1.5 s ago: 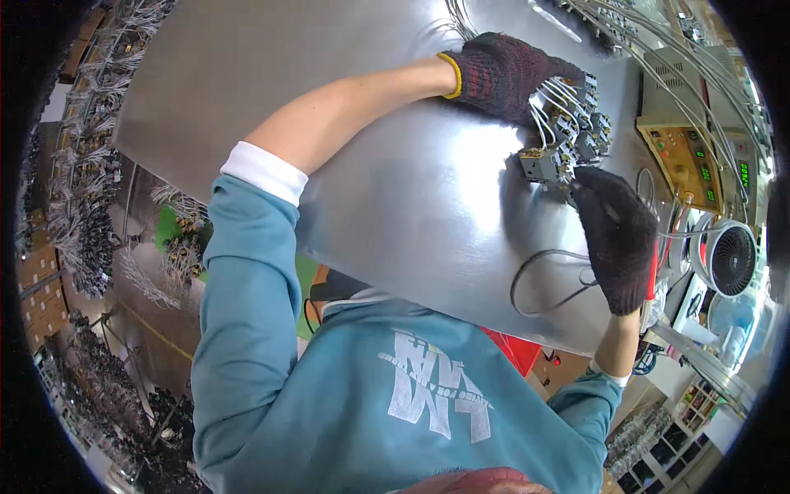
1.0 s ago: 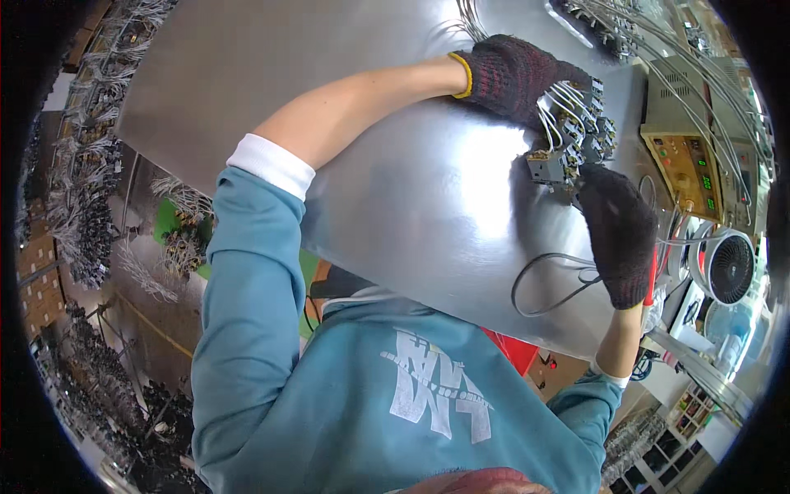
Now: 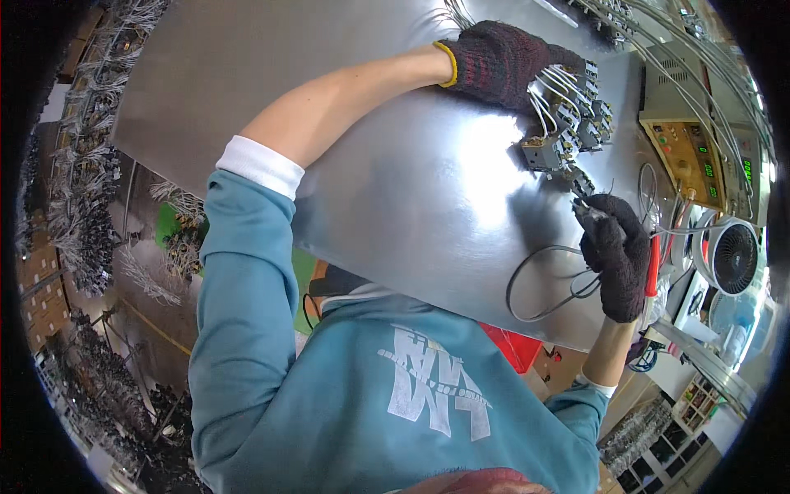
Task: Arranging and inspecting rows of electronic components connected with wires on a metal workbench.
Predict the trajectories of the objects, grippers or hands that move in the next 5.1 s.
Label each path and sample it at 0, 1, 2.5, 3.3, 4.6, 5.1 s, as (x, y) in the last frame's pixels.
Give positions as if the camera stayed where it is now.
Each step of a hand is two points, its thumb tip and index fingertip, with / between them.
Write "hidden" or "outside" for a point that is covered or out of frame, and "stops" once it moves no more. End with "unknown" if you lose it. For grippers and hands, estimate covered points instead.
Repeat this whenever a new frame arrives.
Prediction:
bundle of grey components with white wires: (565, 119) (565, 117) (565, 117) (576, 103) (533, 150) outside
black test probe clip with grey cable: (592, 215) (606, 227) (600, 220) (628, 209) (627, 217) (627, 217)
left hand: (543, 124)/(577, 68) (548, 118)/(586, 70) (547, 120)/(583, 58) (559, 102)/(597, 50) (549, 35)/(547, 22) (489, 44)/(490, 40)
right hand: (600, 217)/(588, 200) (600, 226)/(601, 207) (609, 217)/(604, 204) (642, 196)/(625, 181) (518, 82)/(535, 53) (567, 28)/outside

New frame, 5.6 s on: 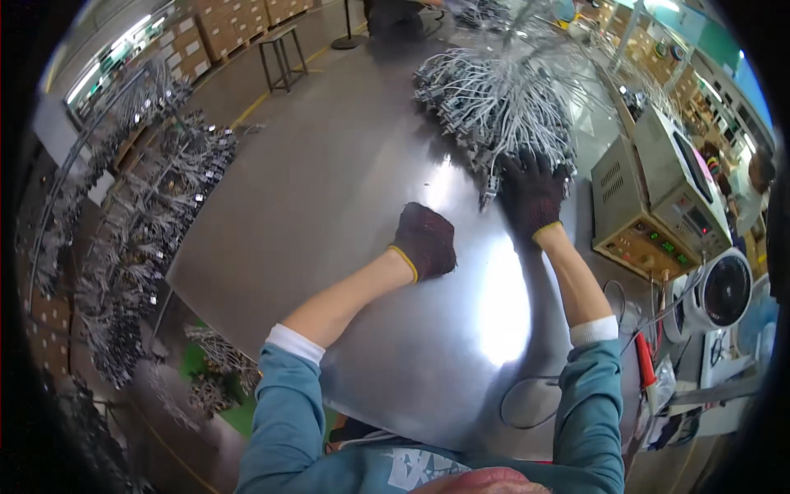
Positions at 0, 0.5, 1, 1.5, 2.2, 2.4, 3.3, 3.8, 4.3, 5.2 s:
bundle of grey and brass components with white wires: hidden hidden hidden hidden hidden hidden (251, 364) (251, 364) (251, 364) (280, 390)
left hand: (440, 255)/(429, 250) (440, 246)/(428, 246) (460, 253)/(450, 248) (473, 268)/(466, 245) (462, 270)/(452, 263) (449, 276)/(442, 271) (221, 356)/(216, 339) (255, 385)/(245, 381) (259, 382)/(247, 374) (292, 422)/(294, 417)
right hand: (509, 189)/(506, 156) (502, 187)/(507, 155) (484, 223)/(481, 203) (483, 238)/(479, 227) (481, 262)/(478, 241) (466, 268)/(462, 251) (390, 295)/(388, 280) (304, 314)/(291, 308) (292, 306)/(282, 300) (294, 308)/(280, 302)

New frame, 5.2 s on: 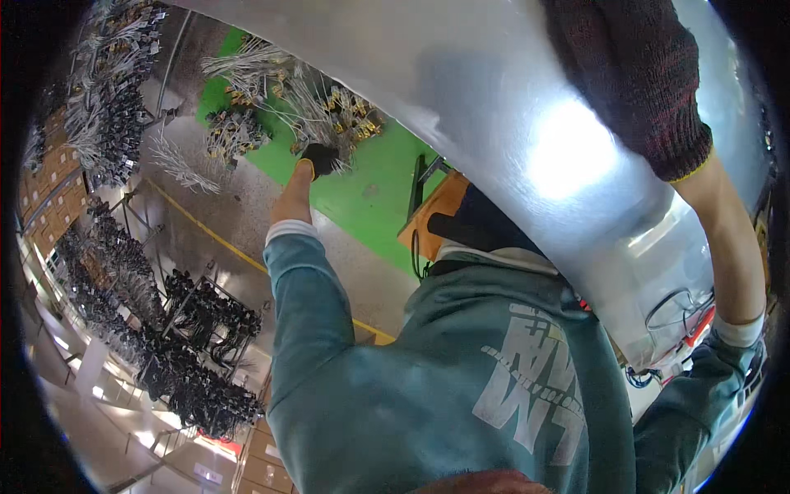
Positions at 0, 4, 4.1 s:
bundle of grey and brass components with white wires: (316, 133) (285, 292) (321, 330)
left hand: (319, 173)/(321, 164) (204, 301)/(202, 289) (225, 293)/(231, 283)
right hand: outside (657, 100)/(659, 66) (608, 102)/(609, 72)

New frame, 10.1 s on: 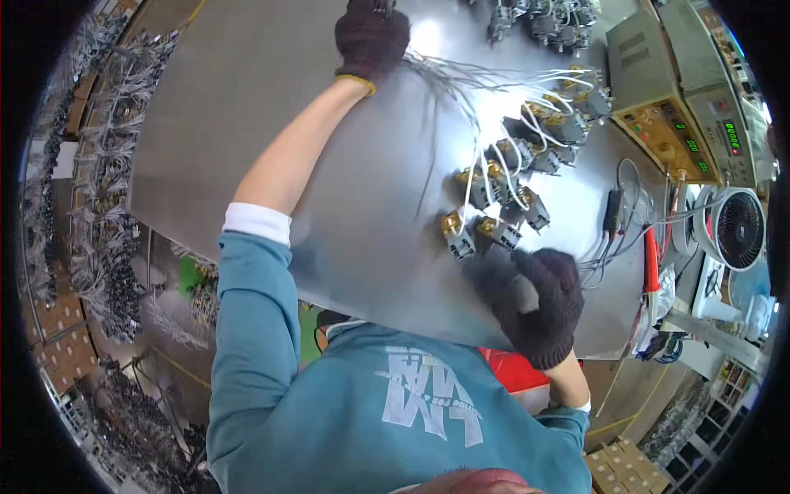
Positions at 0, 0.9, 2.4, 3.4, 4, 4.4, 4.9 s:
bundle of grey and brass components with white wires: (518, 142) (483, 157) (491, 166) (461, 173) stops
left hand: (402, 5)/outside (395, 20)/(386, 7) (398, 13)/outside (406, 15)/outside (404, 18)/outside (403, 17)/(398, 0) (412, 15)/outside
right hand: (509, 281)/(524, 249) (420, 269)/(430, 232) (499, 261)/(515, 229) (436, 283)/(445, 243) (473, 243)/(480, 202) (450, 237)/(434, 188) (450, 269)/(449, 221)

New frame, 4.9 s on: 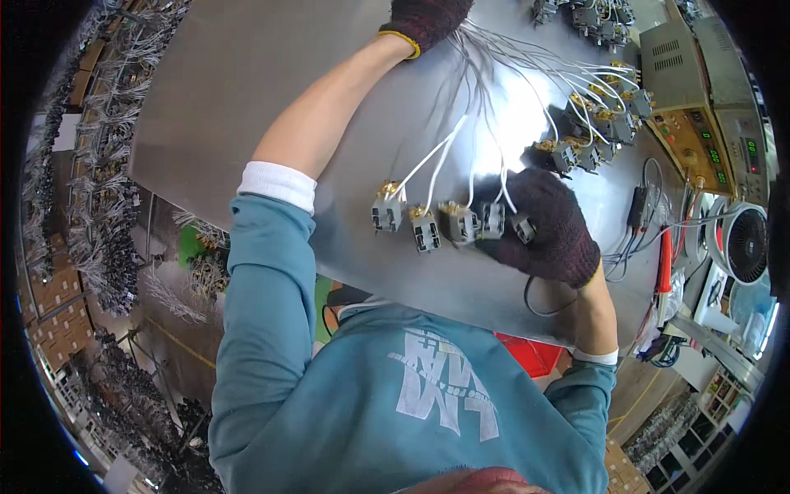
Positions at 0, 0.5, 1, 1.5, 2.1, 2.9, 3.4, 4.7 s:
bundle of grey and brass components with white wires: (512, 148) (513, 151) (511, 150) (506, 153) (503, 156) (496, 156) (499, 157) (493, 162)
right hand: (491, 246)/(496, 194) (544, 227)/(566, 171) (514, 217)/(521, 192) (587, 195)/(612, 156) (506, 245)/(511, 204) (569, 183)/(591, 146) (534, 235)/(549, 194) (546, 226)/(555, 209)

